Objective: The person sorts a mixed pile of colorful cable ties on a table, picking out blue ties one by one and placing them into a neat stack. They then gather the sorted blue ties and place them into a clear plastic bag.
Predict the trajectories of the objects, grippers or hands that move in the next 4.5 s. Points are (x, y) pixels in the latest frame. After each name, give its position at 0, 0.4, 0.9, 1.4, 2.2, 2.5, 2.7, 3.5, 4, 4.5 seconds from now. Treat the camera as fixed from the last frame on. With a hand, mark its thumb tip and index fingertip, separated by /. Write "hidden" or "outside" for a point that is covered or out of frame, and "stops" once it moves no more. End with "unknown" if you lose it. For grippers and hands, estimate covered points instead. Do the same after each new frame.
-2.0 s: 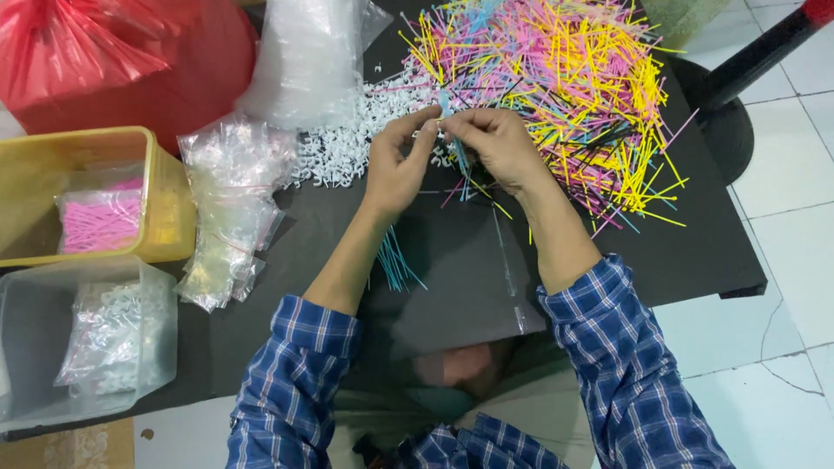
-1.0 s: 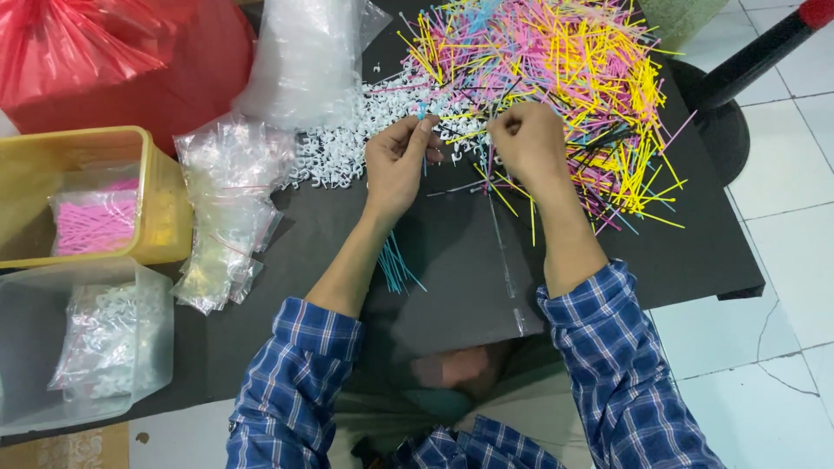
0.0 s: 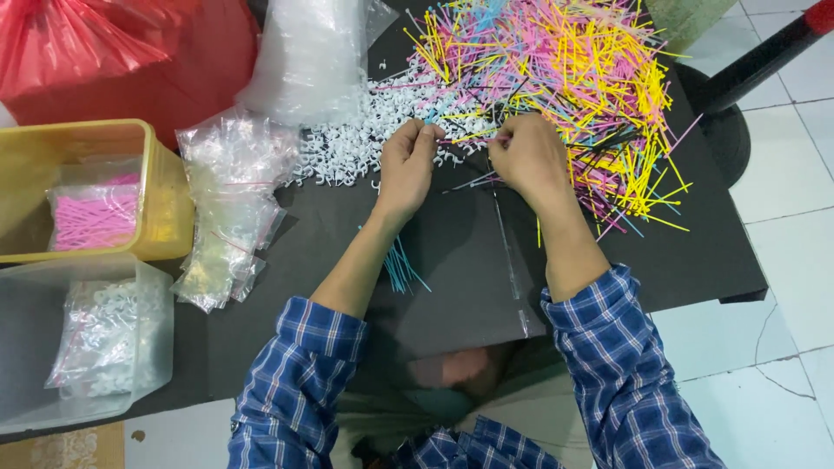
bunch of blue cable ties: (427, 128) (433, 128) (409, 147) (405, 146) (408, 143) (406, 142) (403, 129) (397, 137) (389, 126) (397, 132)
left hand: (424, 130)/(443, 139) (431, 135)/(450, 140) (405, 120)/(421, 123) (403, 132)/(419, 129) (405, 131)/(421, 126) (407, 130)/(420, 127) (408, 128)/(422, 125) (387, 113)/(406, 121) (399, 133)/(409, 117) (408, 126)/(420, 113)
right hand: (496, 144)/(499, 146) (522, 90)/(522, 89) (423, 178)/(412, 158) (509, 125)/(523, 114) (520, 111)/(524, 110) (530, 90)/(534, 89) (505, 101)/(503, 102) (507, 108)/(514, 74) (465, 89)/(464, 94) (490, 96)/(488, 94)

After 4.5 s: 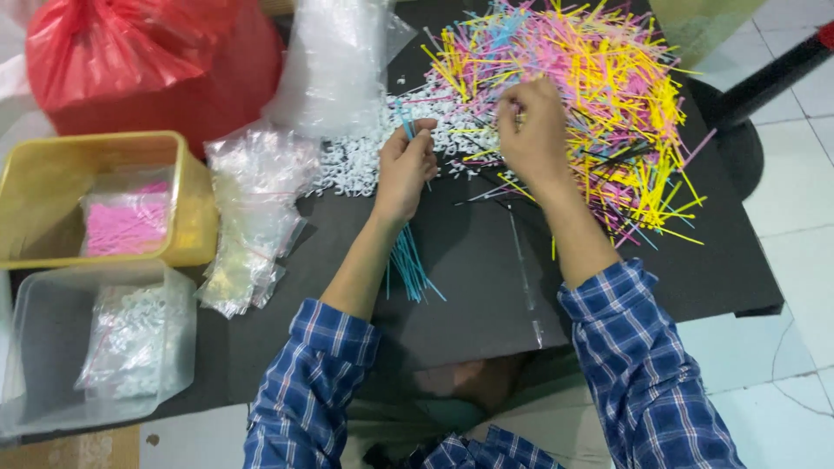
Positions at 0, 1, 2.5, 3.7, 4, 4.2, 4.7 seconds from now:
bunch of blue cable ties: (413, 141) (415, 128) (422, 128) (422, 131) (431, 134) (435, 131) (448, 117)
left hand: (424, 135)/(436, 122) (420, 123)/(434, 148) (446, 116)/(447, 123) (432, 132)/(439, 129) (443, 139)/(451, 136) (448, 134)/(458, 132) (469, 115)/(480, 112)
right hand: (505, 107)/(503, 104) (567, 128)/(572, 129) (478, 149)/(480, 152) (552, 124)/(556, 115) (544, 126)/(548, 122) (556, 114)/(558, 108) (543, 107)/(542, 107)

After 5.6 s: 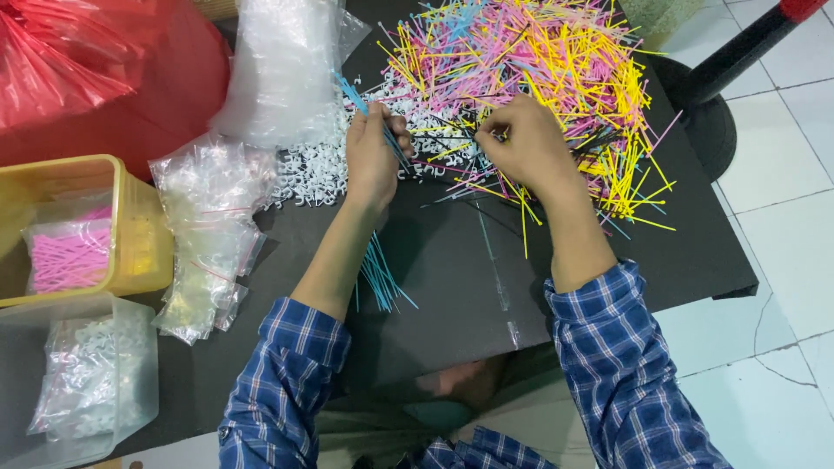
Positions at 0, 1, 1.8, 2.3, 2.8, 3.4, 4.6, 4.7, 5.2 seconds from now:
bunch of blue cable ties: (374, 122) (399, 119) (415, 127) (426, 134) (418, 137) (414, 130) (412, 132) (414, 134) (388, 123)
left hand: (372, 102)/(387, 110) (417, 127)/(427, 135) (430, 125)/(446, 137) (435, 136)/(446, 149) (428, 140)/(436, 152) (429, 140)/(440, 152) (429, 140)/(438, 152) (432, 140)/(441, 147) (399, 117)/(422, 133)
right hand: (482, 138)/(484, 133) (512, 98)/(535, 66) (456, 153)/(448, 146) (511, 135)/(526, 145) (504, 131)/(508, 138) (528, 151)/(529, 150) (515, 111)/(521, 117) (506, 115)/(509, 116) (502, 127)/(502, 127)

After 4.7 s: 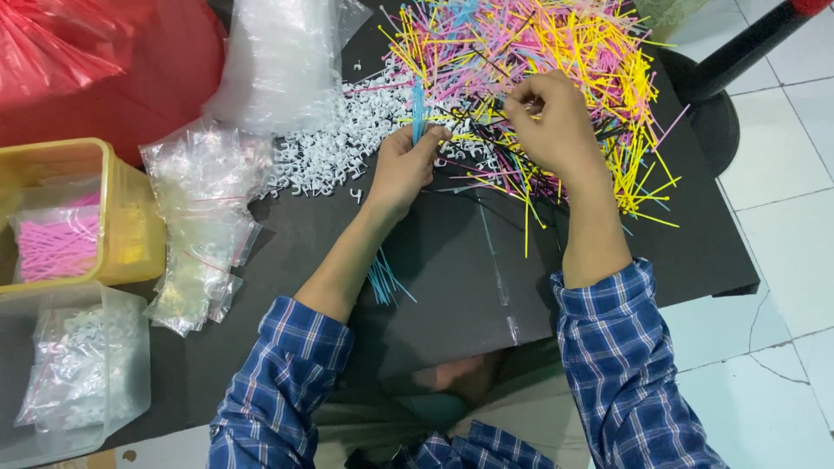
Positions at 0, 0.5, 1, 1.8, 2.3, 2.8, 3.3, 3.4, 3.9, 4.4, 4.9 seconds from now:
bunch of blue cable ties: (418, 125) (392, 114) (390, 116) (396, 122) (440, 153) (437, 174) (421, 146) (416, 156) (388, 262) (385, 264) hidden
stack of blue cable ties: (380, 274) (380, 274) (380, 274) (380, 274) (380, 274) (380, 274) (380, 274) (380, 274) (380, 274) (382, 270) (364, 239)
left hand: (437, 132)/(446, 140) (404, 108)/(427, 124) (397, 113)/(417, 132) (411, 118)/(430, 117) (451, 149)/(462, 160) (450, 148)/(459, 155) (420, 127)/(433, 129) (415, 135)/(425, 134) (377, 296)/(338, 255) (408, 305)/(358, 248) (449, 261)/(439, 213)
right hand: (513, 108)/(516, 110) (509, 120)/(508, 121) (512, 130)/(512, 128) (444, 140)/(442, 143) (455, 106)/(463, 60) (464, 125)/(439, 89) (422, 165)/(414, 177) (414, 171)/(417, 188) (405, 252)/(413, 257) (404, 262)/(394, 237) (464, 239)/(459, 224)

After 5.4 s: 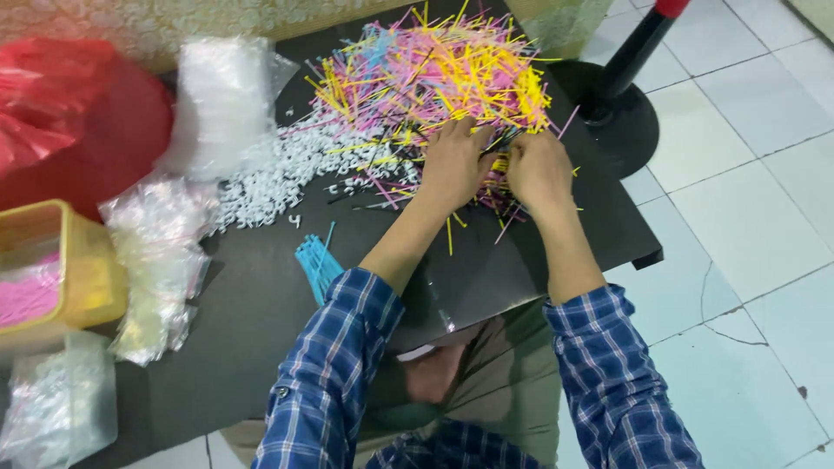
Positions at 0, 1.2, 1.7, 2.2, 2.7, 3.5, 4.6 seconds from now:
small bunch of blue cable ties: hidden (486, 134) (486, 134) (480, 141) (480, 131) (459, 107) (447, 107)
left hand: (496, 155)/(492, 128) (471, 136)/(471, 120) (465, 149)/(463, 109) (471, 156)/(459, 107) (462, 151)/(439, 93) (465, 116)/(472, 106) (430, 94)/(439, 83)
right hand: (515, 152)/(512, 150) (511, 138)/(501, 127) (497, 143)/(489, 126) (491, 147)/(490, 138) (502, 136)/(504, 133) (483, 131)/(475, 122) (455, 126)/(453, 128)

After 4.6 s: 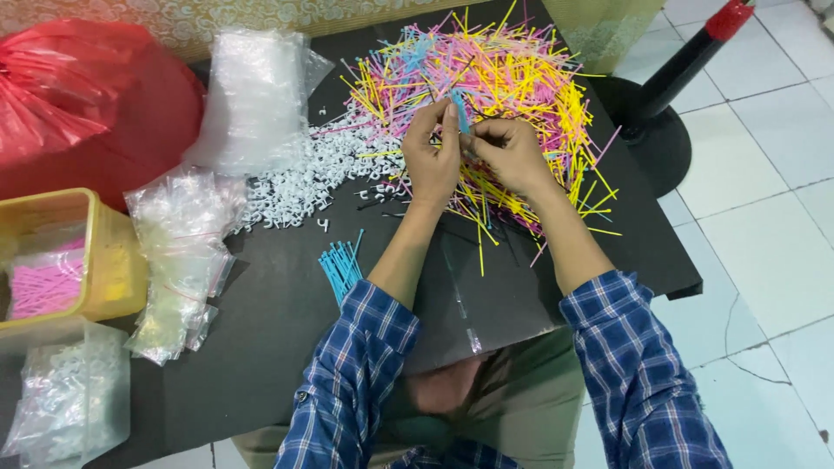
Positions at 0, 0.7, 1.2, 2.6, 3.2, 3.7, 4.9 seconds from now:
small bunch of blue cable ties: (463, 120) (474, 110) (455, 107) (382, 165) (372, 149) (413, 153) (408, 157)
left hand: (448, 107)/(456, 96) (417, 100)/(401, 86) (459, 108)/(477, 112) (377, 146)/(400, 152) (370, 148)/(392, 152) (407, 169)/(420, 153) (410, 176)/(416, 162)
right hand: (469, 139)/(466, 141) (470, 124)/(470, 129) (456, 135)/(455, 135) (456, 97)/(448, 94) (389, 183)/(390, 167) (417, 135)/(415, 134) (453, 108)/(452, 119)

